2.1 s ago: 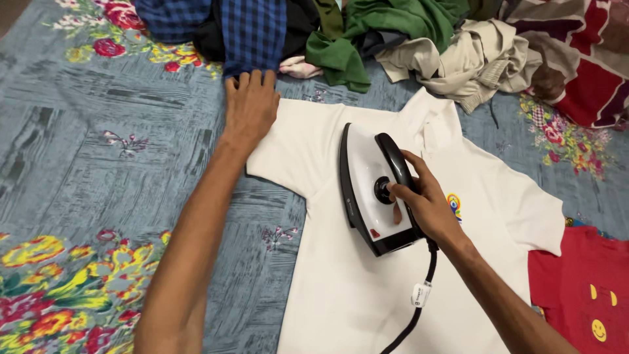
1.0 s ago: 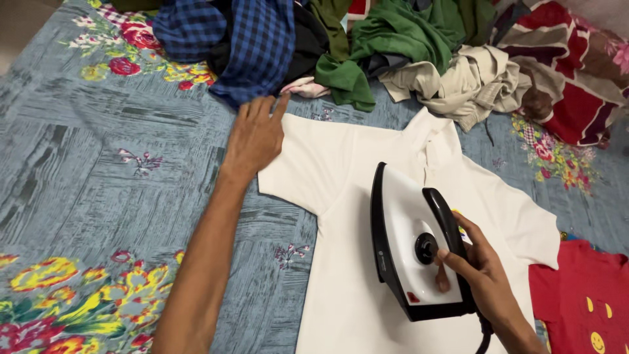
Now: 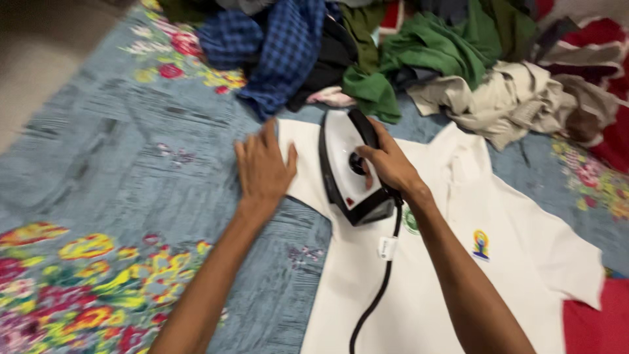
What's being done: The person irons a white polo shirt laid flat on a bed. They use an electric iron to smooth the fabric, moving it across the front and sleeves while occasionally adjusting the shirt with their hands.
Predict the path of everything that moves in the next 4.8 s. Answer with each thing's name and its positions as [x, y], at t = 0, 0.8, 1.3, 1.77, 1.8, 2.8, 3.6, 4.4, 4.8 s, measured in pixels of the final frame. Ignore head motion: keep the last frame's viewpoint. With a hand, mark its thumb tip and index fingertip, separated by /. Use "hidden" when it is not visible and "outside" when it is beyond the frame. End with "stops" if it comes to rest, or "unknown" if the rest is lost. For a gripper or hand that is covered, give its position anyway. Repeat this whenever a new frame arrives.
black and white electric iron: [354, 165] [325, 163] [309, 157] [302, 142] [301, 138] outside [537, 258] [565, 270] [577, 313]
left hand: [291, 142]/[270, 116] [280, 189]/[275, 164] [272, 187]/[272, 164] [267, 182]/[261, 157] [267, 182]/[259, 156] [289, 216]/[293, 183] [410, 293]/[416, 258] [408, 291]/[414, 256] [402, 287]/[408, 253]
right hand: [358, 146]/[363, 114] [330, 148]/[333, 119] [313, 141]/[318, 115] [307, 127]/[319, 98] [307, 130]/[319, 100] outside [553, 253]/[557, 243] [583, 261]/[585, 258] [594, 303]/[593, 298]

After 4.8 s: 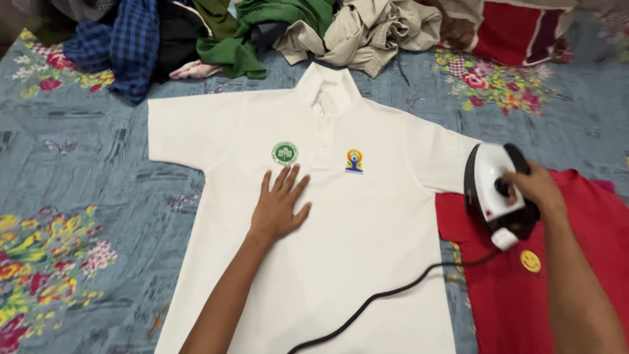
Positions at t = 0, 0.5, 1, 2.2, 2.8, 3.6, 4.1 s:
black and white electric iron: [498, 191] [504, 322] [298, 247] [423, 311] outside outside outside
white polo shirt: [316, 216] [316, 216] [316, 216] [325, 228] [334, 223] stops
left hand: [308, 205]/[306, 176] [258, 314]/[252, 274] outside outside outside outside [224, 341]/[217, 300]
right hand: [506, 177]/[510, 173] [514, 321]/[513, 275] [295, 246]/[294, 209] [422, 310]/[432, 283] outside outside outside

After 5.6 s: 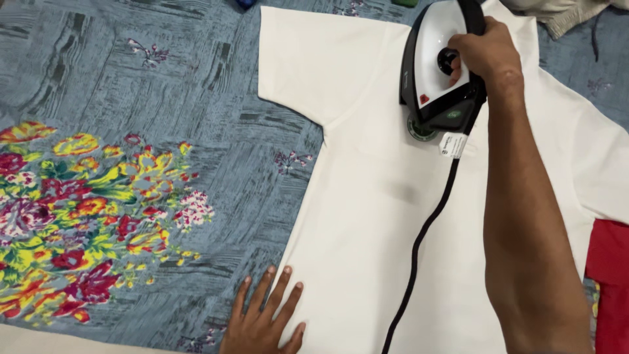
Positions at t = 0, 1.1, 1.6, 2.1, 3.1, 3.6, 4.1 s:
black and white electric iron: [442, 65] [405, 127] [421, 71] [416, 131] [373, 233] outside hidden
left hand: [300, 324]/[297, 286] [295, 322]/[292, 284] [298, 318]/[294, 282] [293, 315]/[290, 278] [285, 320]/[281, 286] [259, 317]/[263, 303] [258, 352]/[265, 331]
right hand: [455, 44]/[463, 38] [416, 113]/[420, 101] [431, 51]/[437, 48] [424, 121]/[428, 120] [380, 240]/[372, 213] outside unknown

